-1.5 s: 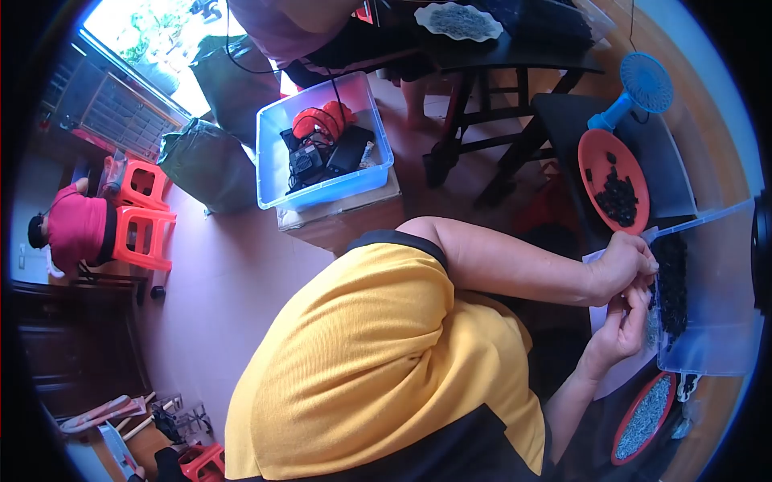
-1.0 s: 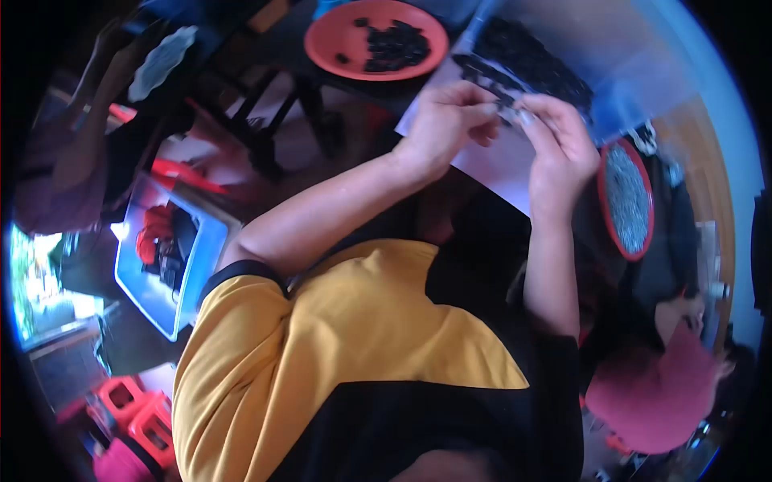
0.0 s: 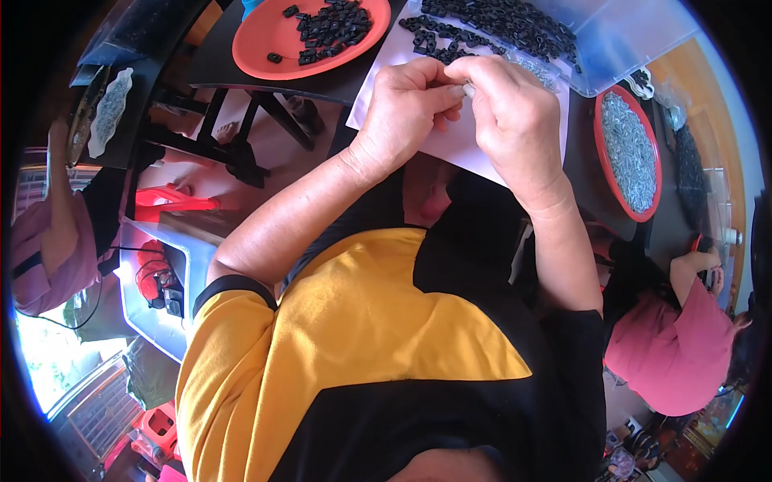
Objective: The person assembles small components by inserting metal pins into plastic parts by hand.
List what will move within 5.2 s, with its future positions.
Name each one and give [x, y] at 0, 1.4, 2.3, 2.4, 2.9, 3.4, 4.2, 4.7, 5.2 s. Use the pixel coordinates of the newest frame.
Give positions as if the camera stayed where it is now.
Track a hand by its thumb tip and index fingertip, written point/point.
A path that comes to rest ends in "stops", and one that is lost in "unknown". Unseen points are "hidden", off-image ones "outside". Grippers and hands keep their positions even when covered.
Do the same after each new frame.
left hand: [462, 88]/[461, 91] [452, 99]/[460, 98] [351, 16]/[353, 14] [344, 13]/[339, 2] [490, 92]/[493, 82] [517, 69]/[512, 73] [509, 68]/[506, 76] [492, 67]/[490, 62] [483, 53]/[483, 48]
right hand: [478, 85]/[464, 74] [453, 100]/[448, 89] [552, 83]/[562, 61] [569, 94]/[576, 81] [552, 111]/[555, 102] [522, 86]/[526, 73] [530, 87]/[533, 70] [529, 86]/[537, 83] [531, 81]/[538, 79]

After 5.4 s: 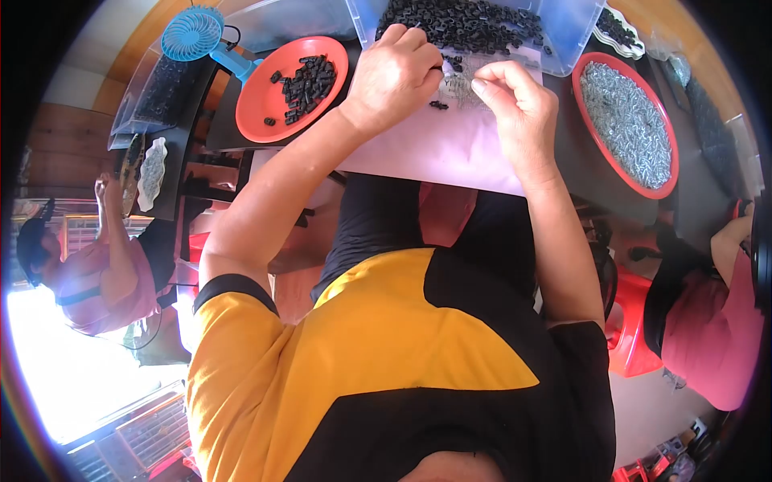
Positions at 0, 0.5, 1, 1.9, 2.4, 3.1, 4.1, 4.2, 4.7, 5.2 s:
small black plastic part: hidden [416, 108] hidden hidden [434, 116] [420, 128] [363, 65] [378, 59] [408, 83] [412, 102]
left hand: [435, 70]/[434, 63] [416, 113]/[414, 103] [404, 113]/[402, 105] [423, 107]/[433, 107] [425, 114]/[435, 113] [408, 125]/[422, 128] [349, 70]/[364, 69] [364, 65]/[381, 67] [389, 87]/[407, 86] [398, 103]/[411, 106]
right hand: [478, 82]/[484, 80] [470, 86]/[478, 82] [469, 88]/[473, 84] [442, 108]/[446, 112] [443, 106]/[439, 108] [421, 129]/[419, 123] [379, 113]/[376, 107] [368, 126]/[367, 120] [393, 142]/[392, 135] [417, 91]/[411, 89]

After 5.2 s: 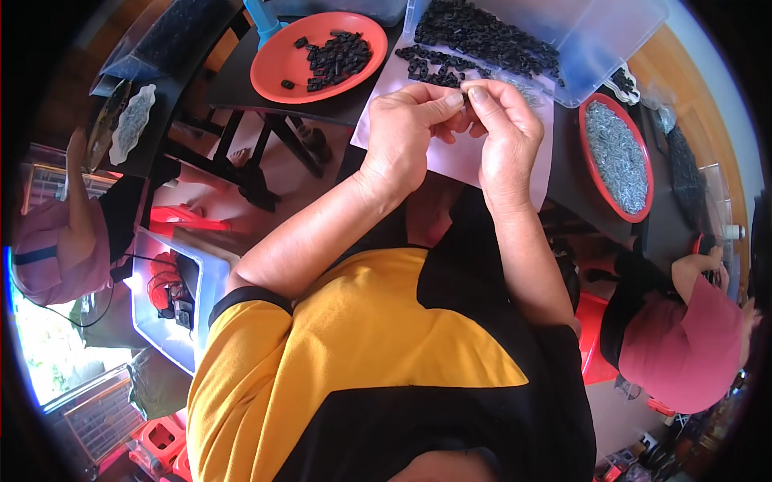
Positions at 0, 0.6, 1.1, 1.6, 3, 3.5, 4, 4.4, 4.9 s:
small black plastic part: [466, 98] [452, 106] [453, 111] [458, 116] hidden hidden hidden hidden hidden
left hand: [454, 95]/[461, 101] [447, 106]/[452, 112] [446, 111]/[451, 116] [456, 122]/[456, 125] [449, 127]/[451, 130] [439, 136]/[449, 132] [430, 133]/[446, 127] [342, 45]/[342, 43] [486, 116]/[489, 109]
right hand: [476, 89]/[468, 86] [462, 96]/[454, 91] [464, 102]/[456, 91] [475, 109]/[460, 94] [463, 127]/[446, 122] [450, 141]/[438, 127] [430, 142]/[428, 125] [533, 110]/[539, 102] [529, 118]/[535, 110]

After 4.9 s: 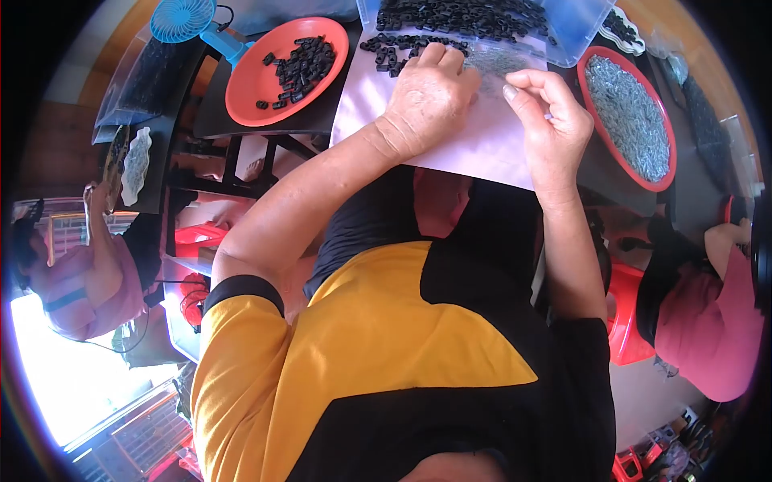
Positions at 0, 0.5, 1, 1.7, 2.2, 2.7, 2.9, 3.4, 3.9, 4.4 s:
small black plastic part: hidden hidden hidden hidden hidden hidden [394, 95] [399, 91] [399, 91] [428, 95]
left hand: [465, 94]/[467, 86] [453, 100]/[459, 93] [471, 77]/[473, 81] [380, 61]/[383, 56] [385, 58]/[381, 50] [397, 92]/[397, 82] [382, 100]/[379, 88] [396, 103]/[384, 90] [390, 97]/[389, 88] [416, 98]/[415, 93]
right hand: [509, 88]/[514, 78] [500, 90]/[503, 82] [483, 83]/[481, 69] [421, 104]/[423, 100] [434, 93]/[438, 86] stops

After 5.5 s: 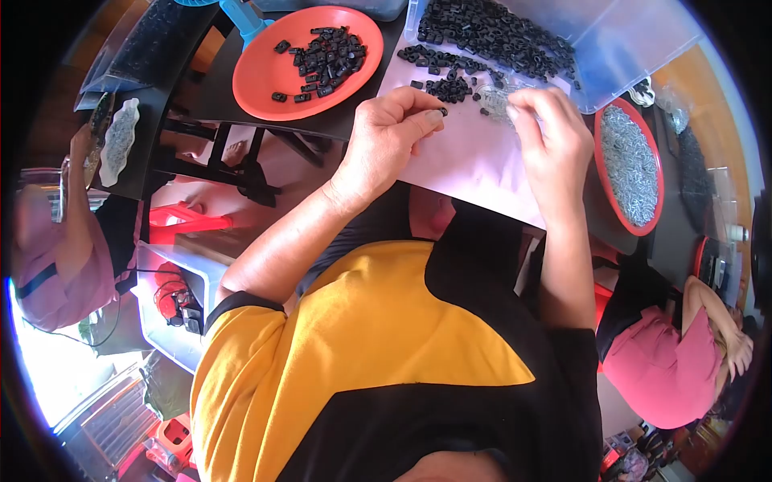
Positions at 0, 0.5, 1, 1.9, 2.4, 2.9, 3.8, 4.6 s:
thin metal pin: hidden hidden [461, 108] [447, 119] hidden hidden hidden hidden
left hand: [436, 118]/[442, 112] [437, 123]/[440, 116] [444, 115]/[448, 113] [441, 128]/[446, 127] [443, 129]/[447, 124] [442, 130]/[445, 126] [444, 129]/[446, 125] [441, 132]/[435, 133]
right hand: [514, 111]/[516, 107] [483, 95]/[481, 91] [468, 105]/[469, 102] [456, 115]/[453, 109] [467, 115]/[444, 108] [461, 114]/[440, 106] [471, 119]/[453, 110] [448, 126]/[434, 127]

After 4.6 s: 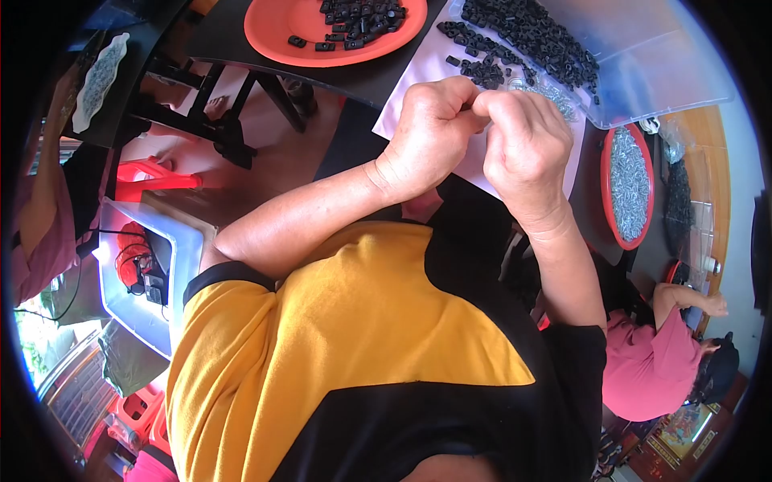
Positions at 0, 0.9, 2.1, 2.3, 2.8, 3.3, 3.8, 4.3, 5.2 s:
small black plastic part: hidden hidden [465, 64] [465, 64] [465, 64] [465, 64] [486, 91] [506, 122] [537, 120]
left hand: [481, 116]/[474, 115] [481, 123]/[479, 121] [393, 2]/outside [465, 64]/[463, 56] [561, 145]/[556, 152] [519, 120]/[515, 123] [465, 68]/[466, 63] [503, 121]/[506, 117] [525, 114]/[528, 112]
right hand: [494, 112]/[487, 109] [498, 122]/[488, 105] [561, 146]/[564, 143] [564, 143]/[565, 139] [573, 148]/[576, 148] [555, 142]/[559, 137] [544, 128]/[548, 122] [531, 126]/[537, 113] [541, 137]/[553, 133]

